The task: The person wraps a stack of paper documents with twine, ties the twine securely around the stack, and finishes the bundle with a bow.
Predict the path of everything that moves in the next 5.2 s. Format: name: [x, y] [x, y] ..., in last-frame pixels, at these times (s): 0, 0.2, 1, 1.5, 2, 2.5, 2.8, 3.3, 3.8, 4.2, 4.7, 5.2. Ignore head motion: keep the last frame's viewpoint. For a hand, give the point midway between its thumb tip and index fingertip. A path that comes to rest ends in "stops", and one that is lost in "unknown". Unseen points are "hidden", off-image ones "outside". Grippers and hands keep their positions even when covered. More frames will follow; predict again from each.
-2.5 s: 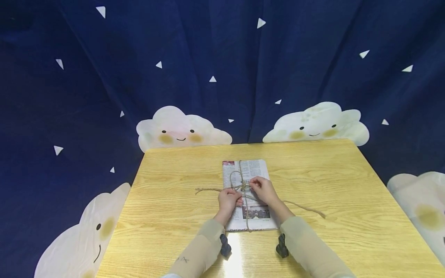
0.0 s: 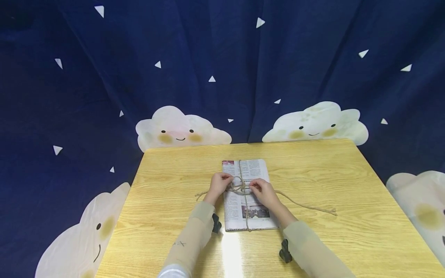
left hand: [235, 178] [235, 182] [239, 184] [239, 185] [233, 179] [236, 177] [236, 179] [237, 186] [239, 188] [234, 183] [243, 183] [253, 190]
right hand: [251, 187] [251, 187] [249, 187] [250, 194] [252, 195] [241, 199] [244, 199] [253, 194] [252, 200] [252, 198] [249, 201] [252, 203]

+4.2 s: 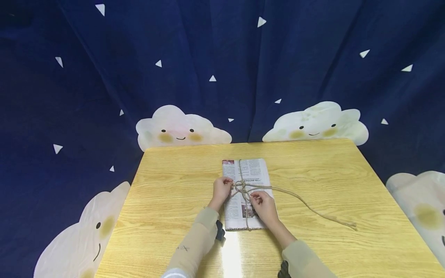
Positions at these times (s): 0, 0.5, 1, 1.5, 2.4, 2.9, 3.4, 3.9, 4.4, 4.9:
left hand: [235, 182] [243, 183] [253, 190] [250, 188] [239, 183] [228, 184] [224, 183] [222, 184] [221, 182] [223, 175]
right hand: [252, 198] [250, 201] [252, 203] [254, 201] [257, 184] [261, 182] [265, 178] [269, 179] [266, 178] [259, 166]

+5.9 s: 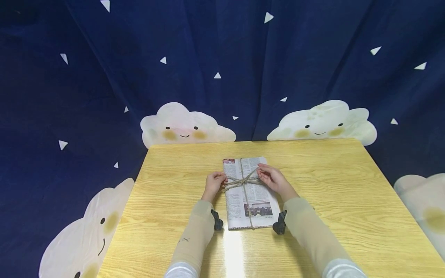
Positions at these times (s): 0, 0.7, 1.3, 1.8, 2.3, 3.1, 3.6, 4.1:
left hand: [228, 176] [227, 177] [224, 177] [225, 177] [226, 171] [227, 171] [211, 154] unknown
right hand: [261, 165] [264, 170] [267, 172] [268, 175] [267, 172] [271, 170] [290, 155] unknown

